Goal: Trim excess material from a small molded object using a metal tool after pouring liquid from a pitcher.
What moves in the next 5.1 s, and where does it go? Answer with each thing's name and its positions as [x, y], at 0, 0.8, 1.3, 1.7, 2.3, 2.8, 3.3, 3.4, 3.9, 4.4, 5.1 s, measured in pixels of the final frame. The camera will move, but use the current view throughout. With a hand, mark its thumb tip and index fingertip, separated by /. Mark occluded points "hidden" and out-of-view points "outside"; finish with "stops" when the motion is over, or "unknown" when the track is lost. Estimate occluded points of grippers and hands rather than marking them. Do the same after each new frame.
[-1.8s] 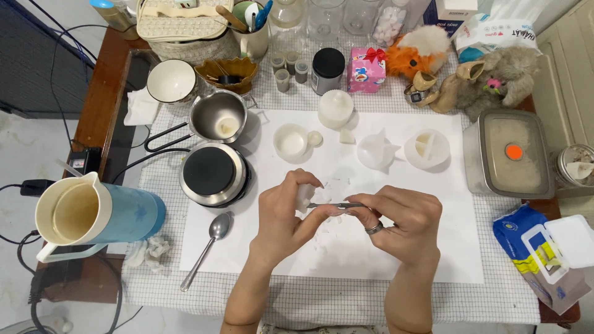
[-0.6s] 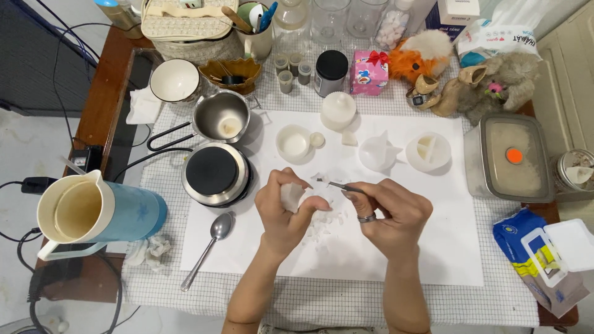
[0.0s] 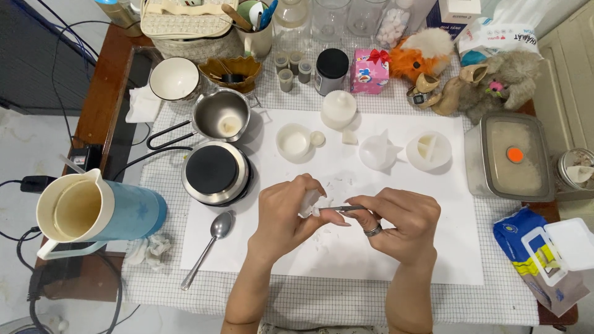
small white molded wax piece: [313, 203] [296, 208] [305, 188] [310, 197] [308, 205] [301, 210] [296, 207] [293, 203] [305, 206] [294, 198] [306, 195]
thin metal carving tool: [357, 208] [339, 199] [347, 200] [351, 204] [356, 205] [352, 202] [339, 196] [351, 190] [353, 204] [347, 198] [357, 199]
left hand: [345, 217]/[320, 194] [323, 196]/[300, 200] [339, 201]/[317, 185] [344, 213]/[321, 188] [344, 214]/[324, 201] [336, 207]/[313, 204] [330, 197]/[302, 204] [327, 194]/[305, 202] [339, 209]/[313, 200] [330, 212]/[303, 194] [338, 210]/[318, 178]
right hand: [350, 202]/[351, 204] [331, 196]/[330, 198] [340, 197]/[342, 199] [344, 201]/[345, 199] [347, 203]/[348, 202] [344, 198]/[345, 195] [330, 192]/[330, 194] [340, 187]/[340, 187] [342, 199]/[343, 201] [339, 195]/[340, 198] [347, 197]/[349, 195]

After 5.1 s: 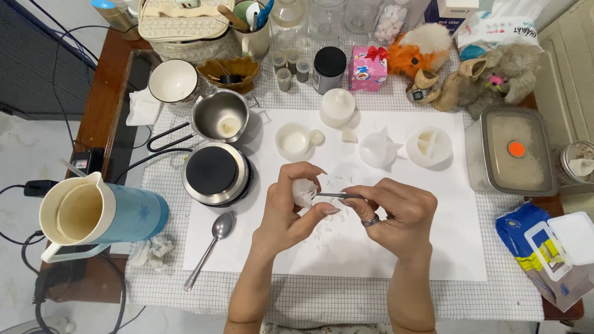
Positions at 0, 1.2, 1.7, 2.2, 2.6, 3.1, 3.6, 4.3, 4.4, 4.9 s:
small white molded wax piece: [303, 192] [306, 201] [311, 202] [307, 200] [305, 190] [303, 247] [299, 266] [298, 241] [297, 233] [307, 233]
thin metal carving tool: [355, 196] [355, 195] [353, 199] [351, 192] [353, 190] [347, 251] [353, 287] [363, 300] [369, 298] [367, 266]
left hand: [336, 206]/[315, 175] [332, 191]/[321, 194] [334, 200]/[321, 193] [327, 191]/[315, 194] [330, 183]/[311, 186] [319, 238]/[319, 247] [312, 255]/[317, 266] [317, 237]/[312, 238] [309, 232]/[307, 221] [307, 220]/[323, 234]
right hand: [345, 194]/[347, 192] [349, 189]/[348, 188] [345, 196]/[346, 195] [342, 186]/[346, 182] [345, 184]/[348, 177] [344, 252]/[346, 249] [355, 291]/[355, 285] [379, 320]/[368, 304] [373, 316]/[372, 300] [398, 300]/[368, 259]

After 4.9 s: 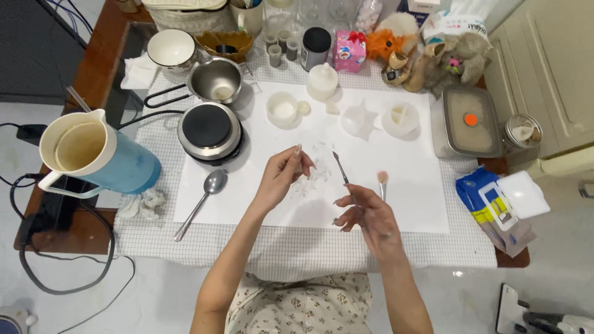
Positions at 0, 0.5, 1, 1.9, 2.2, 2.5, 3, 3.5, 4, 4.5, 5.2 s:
small white molded wax piece: [299, 161] [324, 133] [309, 109] hidden hidden hidden [283, 134] [299, 108] [308, 89] [321, 111] [323, 124]
thin metal carving tool: [350, 190] [431, 141] [398, 129] [419, 136] [429, 131] [431, 131] [459, 131] [460, 140] [392, 135] [392, 137] [394, 139]
left hand: [299, 149]/[313, 163] [326, 114]/[355, 121] [305, 97]/[330, 105] [274, 215]/[284, 203] unknown
right hand: [375, 213]/[350, 187] [451, 162]/[436, 148] [410, 126]/[388, 129] [431, 129]/[405, 140] [446, 127]/[423, 133] [445, 126]/[424, 135] [479, 129]/[454, 132] [485, 132]/[456, 134] [407, 134]/[366, 145] [407, 131]/[368, 145] [404, 129]/[370, 148]

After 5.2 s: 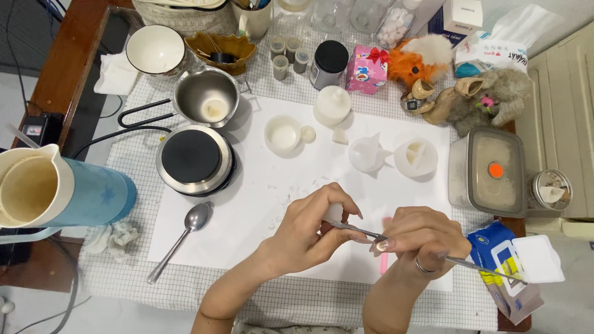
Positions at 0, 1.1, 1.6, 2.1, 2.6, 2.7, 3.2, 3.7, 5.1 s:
small white molded wax piece: [332, 214] [322, 217] [319, 214] [323, 197] [324, 205] [323, 206] [322, 203] [328, 223] [320, 219]
thin metal carving tool: [422, 251] [413, 255] [406, 253] [415, 252] [409, 259] [409, 261] [409, 255] [411, 263] [412, 253]
left hand: [363, 234]/[353, 214] [358, 225]/[344, 221] [350, 214]/[348, 217] [362, 233]/[347, 199] [362, 235]/[347, 209] [361, 237]/[348, 208] [361, 232]/[344, 203] [360, 239]/[347, 223] [358, 244]/[340, 217]
right hand: [439, 249]/[388, 246] [425, 264]/[377, 242] [415, 261]/[370, 236] [424, 246]/[377, 242] [419, 264]/[374, 245] [422, 265]/[375, 246] [419, 257]/[375, 242] [423, 270]/[375, 250] [421, 249]/[376, 247]

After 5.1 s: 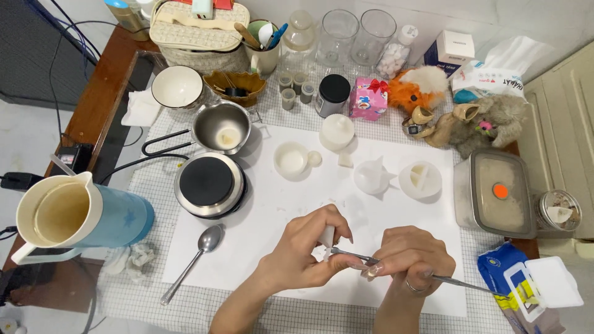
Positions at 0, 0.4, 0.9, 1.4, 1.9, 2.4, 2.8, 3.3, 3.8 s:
small white molded wax piece: [325, 240] [328, 249] [329, 241] [328, 244] [326, 247] [321, 249] [317, 232] [318, 228] [325, 219]
thin metal carving tool: [413, 273] [416, 281] [412, 275] [410, 278] [411, 279] [407, 278] [396, 265] [409, 267] [423, 271]
left hand: [360, 263]/[343, 238] [355, 269]/[344, 251] [360, 262]/[344, 246] [359, 259]/[346, 249] [357, 256]/[341, 252] [356, 252]/[339, 250] [354, 234]/[336, 238] [343, 217]/[345, 229] [357, 218]/[342, 206]
right hand: [420, 269]/[379, 267] [426, 280]/[382, 277] [421, 276]/[380, 270] [418, 281]/[379, 270] [419, 283]/[378, 268] [415, 282]/[373, 266] [402, 275]/[365, 258] [423, 274]/[381, 262] [440, 273]/[393, 263]

